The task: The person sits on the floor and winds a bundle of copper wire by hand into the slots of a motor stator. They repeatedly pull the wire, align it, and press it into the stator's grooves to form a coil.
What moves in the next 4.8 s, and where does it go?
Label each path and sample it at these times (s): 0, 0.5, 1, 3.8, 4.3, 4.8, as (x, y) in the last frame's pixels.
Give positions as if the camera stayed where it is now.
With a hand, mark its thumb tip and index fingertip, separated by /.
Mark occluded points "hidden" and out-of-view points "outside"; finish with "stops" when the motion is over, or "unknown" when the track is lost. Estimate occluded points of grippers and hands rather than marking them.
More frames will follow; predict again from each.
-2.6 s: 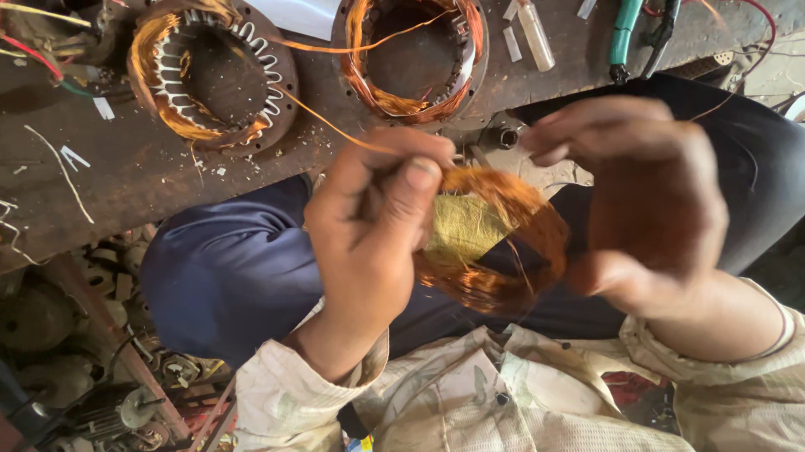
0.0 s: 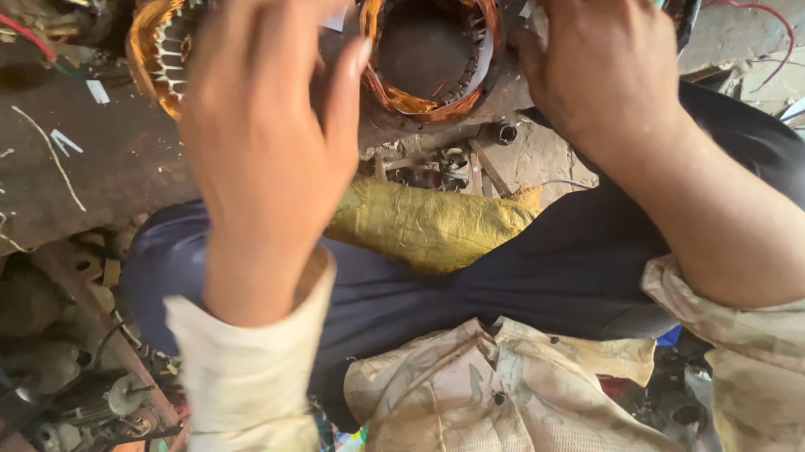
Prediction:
stator with reddish copper windings and white paper: (428, 53) (456, 51) hidden (407, 52) (416, 66) (438, 78)
small clear-handled screwdriver: (538, 23) (635, 44) (611, 152) (446, 41) (469, 53) (489, 82)
left hand: (361, 59)/(332, 27) (428, 3)/outside unknown
right hand: (528, 32)/(549, 6) (641, 34)/outside (604, 132)/(604, 61) (472, 77)/(463, 54) (477, 75)/(485, 55) (503, 95)/(503, 85)

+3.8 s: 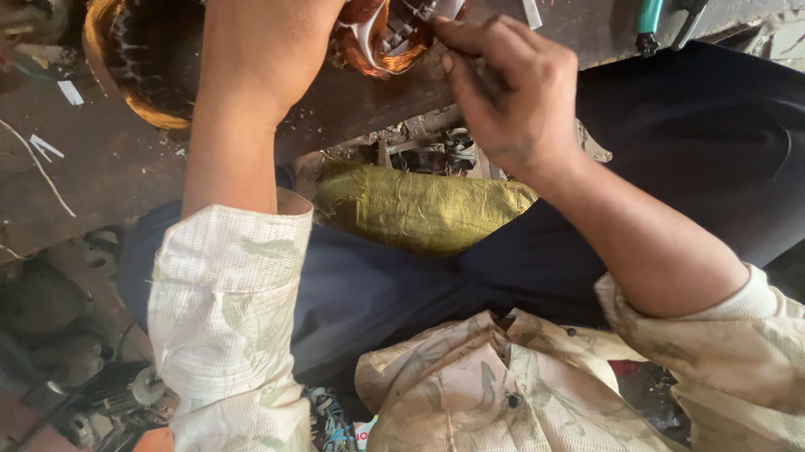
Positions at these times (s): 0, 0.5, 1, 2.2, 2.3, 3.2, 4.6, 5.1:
stator with reddish copper windings and white paper: (384, 25) (392, 37) (414, 49) (373, 66) (381, 69) (395, 78) hidden (417, 92)
small clear-handled screwdriver: (434, 18) (457, 30) (481, 60) (460, 143) hidden hidden hidden hidden
left hand: outside/(348, 9) outside/(383, 17) (424, 22)/(400, 14) (348, 54)/(344, 48) (371, 68)/(350, 50) (397, 93)/(378, 60) unknown
right hand: (460, 54)/(448, 29) (465, 50)/(470, 28) (494, 72)/(493, 61) (459, 159)/(458, 106) (458, 140)/(452, 91) (457, 102)/(446, 80) (472, 65)/(472, 73) unknown

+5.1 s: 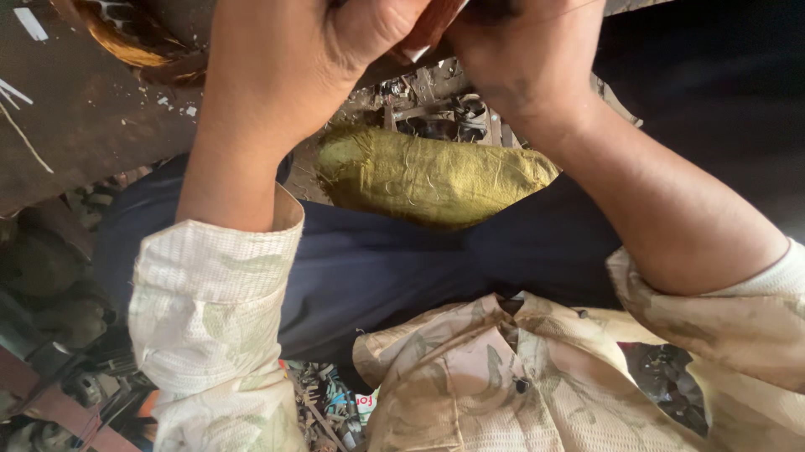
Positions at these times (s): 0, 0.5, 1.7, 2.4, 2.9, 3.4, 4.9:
stator with reddish copper windings and white paper: (409, 28) (458, 17) outside outside outside outside outside
small clear-handled screwdriver: hidden hidden (452, 109) (427, 90) (472, 51) hidden hidden
left hand: (392, 30)/(385, 14) (467, 35)/outside (371, 30)/outside (375, 22)/outside (371, 5)/outside (368, 17)/outside (384, 14)/outside

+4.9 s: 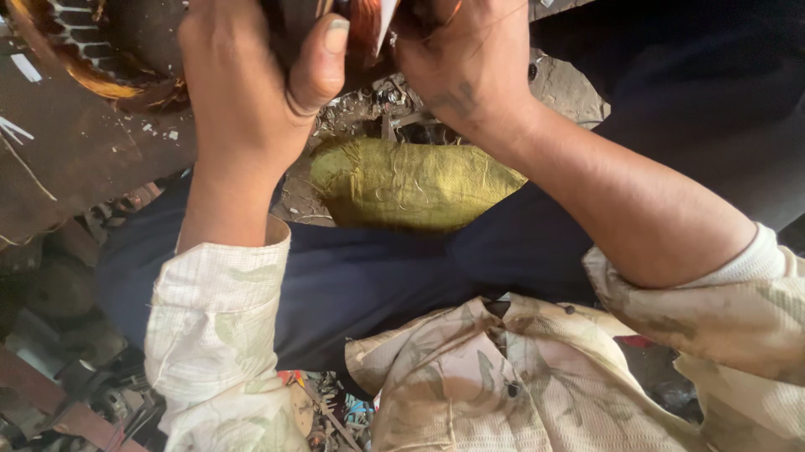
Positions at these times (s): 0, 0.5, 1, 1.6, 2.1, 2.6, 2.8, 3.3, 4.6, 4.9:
stator with reddish copper windings and white paper: (340, 23) (340, 31) (342, 27) (346, 33) (329, 27) (328, 21) (331, 22) (350, 23) (375, 15) (386, 15)
left hand: (335, 47)/outside (332, 58)/(312, 2) (335, 73)/(297, 7) (334, 74)/outside (286, 44)/(276, 2) (266, 35)/outside (275, 40)/(272, 1) (324, 61)/outside (353, 44)/outside outside
right hand: (393, 14)/(413, 18) (469, 105)/(471, 55) (429, 45)/(419, 11) (432, 44)/(422, 16) (414, 33)/(403, 8) (421, 39)/outside (414, 25)/(402, 1) (428, 19)/(432, 1) outside (455, 15)/outside

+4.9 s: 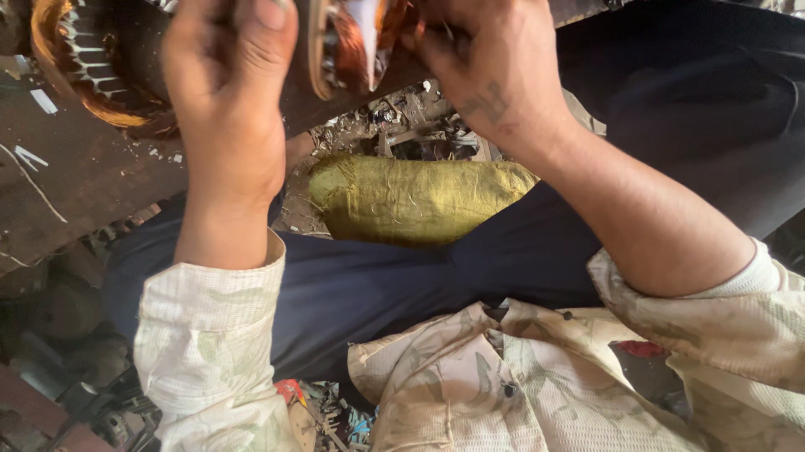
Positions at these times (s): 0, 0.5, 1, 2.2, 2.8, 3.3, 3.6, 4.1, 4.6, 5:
stator with reddish copper windings and white paper: (346, 40) (296, 27) (315, 30) outside (322, 1) outside outside outside outside outside
left hand: (273, 4)/(283, 13) outside (216, 1)/outside (265, 13)/outside (315, 3)/outside outside (245, 17)/outside outside outside outside

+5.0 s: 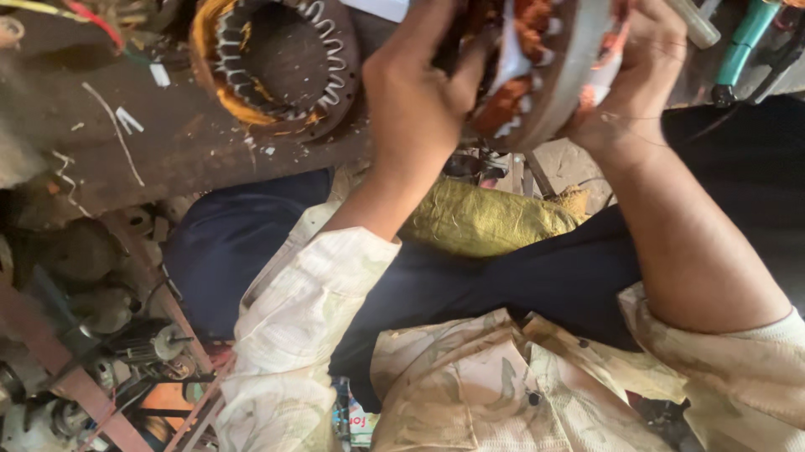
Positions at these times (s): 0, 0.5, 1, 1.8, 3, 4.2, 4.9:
stator with reddish copper windings and white paper: (551, 63) (560, 55) (589, 48) (583, 65) (602, 61) (573, 94) (577, 99)
left hand: (482, 39)/outside (489, 56)/outside (498, 52)/outside (503, 51)/(519, 4) (506, 70)/(526, 14) (493, 139)/(492, 53) (492, 139)/(501, 54)
right hand: (542, 56)/(562, 28) (629, 49)/(585, 15) (667, 26)/outside (588, 43)/outside (699, 55)/(626, 13) (603, 85)/(596, 51) (587, 89)/(580, 49)

